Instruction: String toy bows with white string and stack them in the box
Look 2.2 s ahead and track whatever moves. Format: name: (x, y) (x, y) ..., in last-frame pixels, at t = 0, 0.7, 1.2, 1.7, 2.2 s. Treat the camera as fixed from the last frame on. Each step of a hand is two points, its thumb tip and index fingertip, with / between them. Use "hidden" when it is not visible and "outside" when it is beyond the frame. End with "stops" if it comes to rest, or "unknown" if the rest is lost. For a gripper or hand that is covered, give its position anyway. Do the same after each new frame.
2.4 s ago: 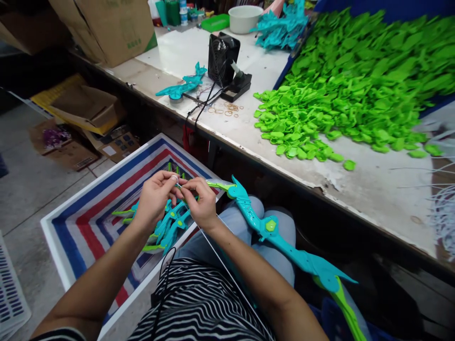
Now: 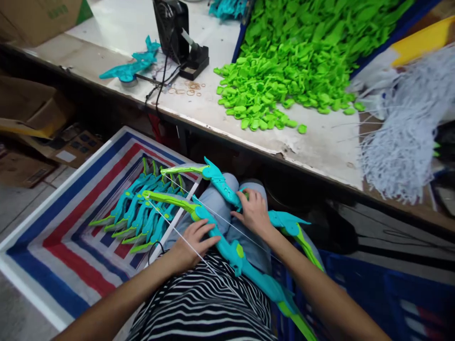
teal and green toy bow: (237, 254) (236, 212) (191, 211) (136, 215) (154, 217)
teal and green toy bow: (247, 202) (240, 203) (188, 202) (137, 204) (151, 206)
white string: (210, 267) (249, 187) (214, 180) (119, 206) (142, 207)
left hand: (205, 246)/(218, 240) (223, 200)/(228, 187) (176, 204)/(185, 195) (133, 218)/(129, 214) (151, 219)/(148, 217)
right hand: (233, 209)/(235, 194) (250, 174)/(248, 175) (269, 167)/(268, 165) (188, 131)/(184, 117) (180, 132)/(180, 109)

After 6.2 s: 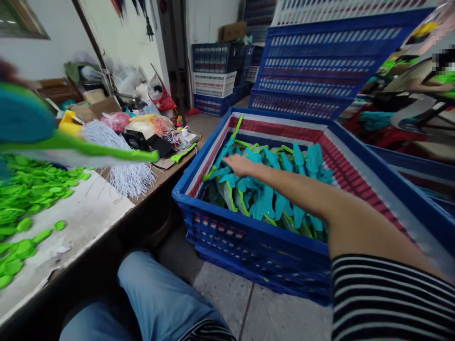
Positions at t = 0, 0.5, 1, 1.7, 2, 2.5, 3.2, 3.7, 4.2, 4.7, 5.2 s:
teal and green toy bow: (120, 253) outside outside outside stops
teal and green toy bow: (231, 175) (183, 181) outside outside outside (83, 339) (87, 333) (91, 324) (89, 316) (80, 329) (85, 323)
small green plastic cap: hidden hidden hidden hidden hidden hidden (29, 243) (44, 230) (60, 262) (77, 323) (87, 319)

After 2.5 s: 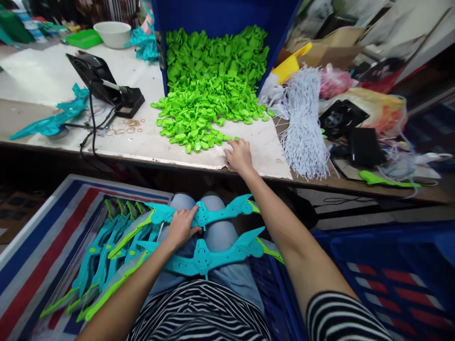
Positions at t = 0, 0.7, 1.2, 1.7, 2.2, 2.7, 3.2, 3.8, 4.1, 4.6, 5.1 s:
teal and green toy bow: (201, 215) (204, 214) (207, 212) (208, 207) (205, 209) (206, 208) (208, 209) (211, 207) stops
small green plastic cap: hidden (221, 136) (238, 138) (235, 169) (207, 205) (207, 207) (207, 210) hidden hidden hidden hidden
small green plastic cap: hidden hidden hidden (237, 140) (237, 140) (237, 140) (237, 140) (244, 148) (244, 154) (213, 212) (212, 214)
left hand: (198, 226)/(198, 205) (203, 225)/(200, 200) (209, 218)/(203, 197) (208, 203)/(207, 198) (209, 196)/(206, 203) (210, 202)/(208, 202) (208, 207)/(206, 200) (209, 214)/(209, 209) (216, 210)/(211, 208) (217, 201)/(209, 209) (217, 210)/(209, 209)
right hand: (225, 149)/(225, 144) (218, 140)/(216, 133) (235, 139)/(235, 141) (231, 175)/(229, 172) (207, 211)/(201, 206) (205, 211)/(204, 197) (213, 190)/(210, 189) (243, 142)/(239, 145) (240, 153)/(238, 150) (211, 218)/(208, 213) (209, 217)/(211, 198)

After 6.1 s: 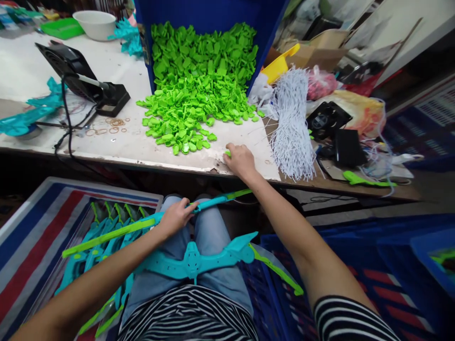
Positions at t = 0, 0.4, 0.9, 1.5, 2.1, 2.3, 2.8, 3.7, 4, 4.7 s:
teal and green toy bow: (191, 261) (191, 261) (189, 261) (190, 262) (192, 261) (194, 258) (195, 251) stops
teal and green toy bow: (196, 207) (194, 207) (194, 216) stops
small green plastic cap: (228, 153) (231, 161) (216, 194) (189, 262) (192, 260) (194, 257) hidden hidden hidden hidden
small green plastic cap: (212, 137) (212, 137) (212, 137) (212, 137) (212, 137) (208, 140) (234, 160) (241, 164) (242, 157) (234, 169)
left hand: (192, 213)/(198, 204) (190, 209)/(196, 199) (184, 236)/(189, 231) (194, 252)/(193, 254) (193, 259)/(193, 244) (192, 278)/(196, 248) (195, 261)/(190, 256) (200, 252)/(191, 256) (200, 252)/(192, 255) (200, 244)/(193, 249)
right hand: (225, 153)/(226, 149) (229, 164)/(228, 161) (215, 201)/(212, 194) (188, 268)/(186, 259) (202, 190)/(198, 191) (204, 145)/(204, 145) (236, 162)/(237, 165) (238, 168)/(235, 163) (237, 158)/(235, 156) (231, 177)/(230, 174)

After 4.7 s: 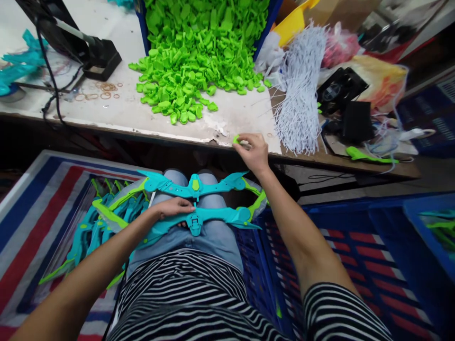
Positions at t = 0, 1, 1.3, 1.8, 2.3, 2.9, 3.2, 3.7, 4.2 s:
teal and green toy bow: (195, 220) (193, 220) (191, 220) (186, 216) (185, 214) (181, 219) (178, 217) (178, 217) (182, 216)
small green plastic cap: (236, 141) (192, 225) hidden hidden hidden hidden hidden hidden hidden
white string: hidden hidden hidden hidden hidden (279, 184) (285, 193) (277, 192) (262, 194)
white string: hidden hidden hidden hidden hidden (284, 177) (289, 187) (281, 187) (271, 181)
left hand: (199, 211)/(192, 216) (199, 221)/(189, 216) (193, 228)/(193, 218) (181, 227)/(196, 216) (180, 224)/(195, 213) (192, 224)/(201, 211) (243, 245)/(247, 238) (257, 238)/(256, 242) (268, 242)/(272, 245)
right hand: (232, 147)/(231, 145) (189, 227)/(193, 206) (213, 200)/(210, 195) (263, 113)/(271, 113) (270, 117)/(271, 112) (278, 211)/(280, 213) (289, 237)/(290, 240) (286, 242)/(282, 244) (282, 243)/(275, 246)

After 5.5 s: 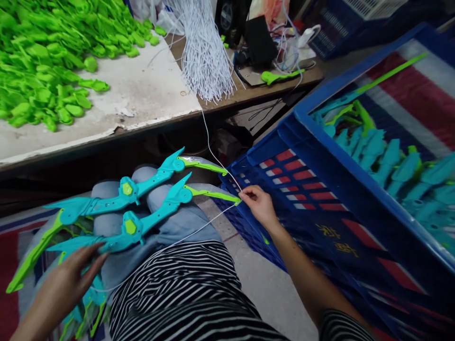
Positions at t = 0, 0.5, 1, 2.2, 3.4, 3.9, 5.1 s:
teal and green toy bow: (128, 191) (128, 191) (128, 191) (120, 190) (122, 186) (121, 186) (86, 208)
white string: (209, 147) (195, 144) (196, 142) (126, 213) (76, 222) (76, 223) outside
right hand: (239, 192)/(241, 194) (229, 171)/(228, 174) (228, 171)/(226, 175) (203, 172)/(202, 161) (101, 199)/(92, 197) (100, 200)/(91, 197) outside

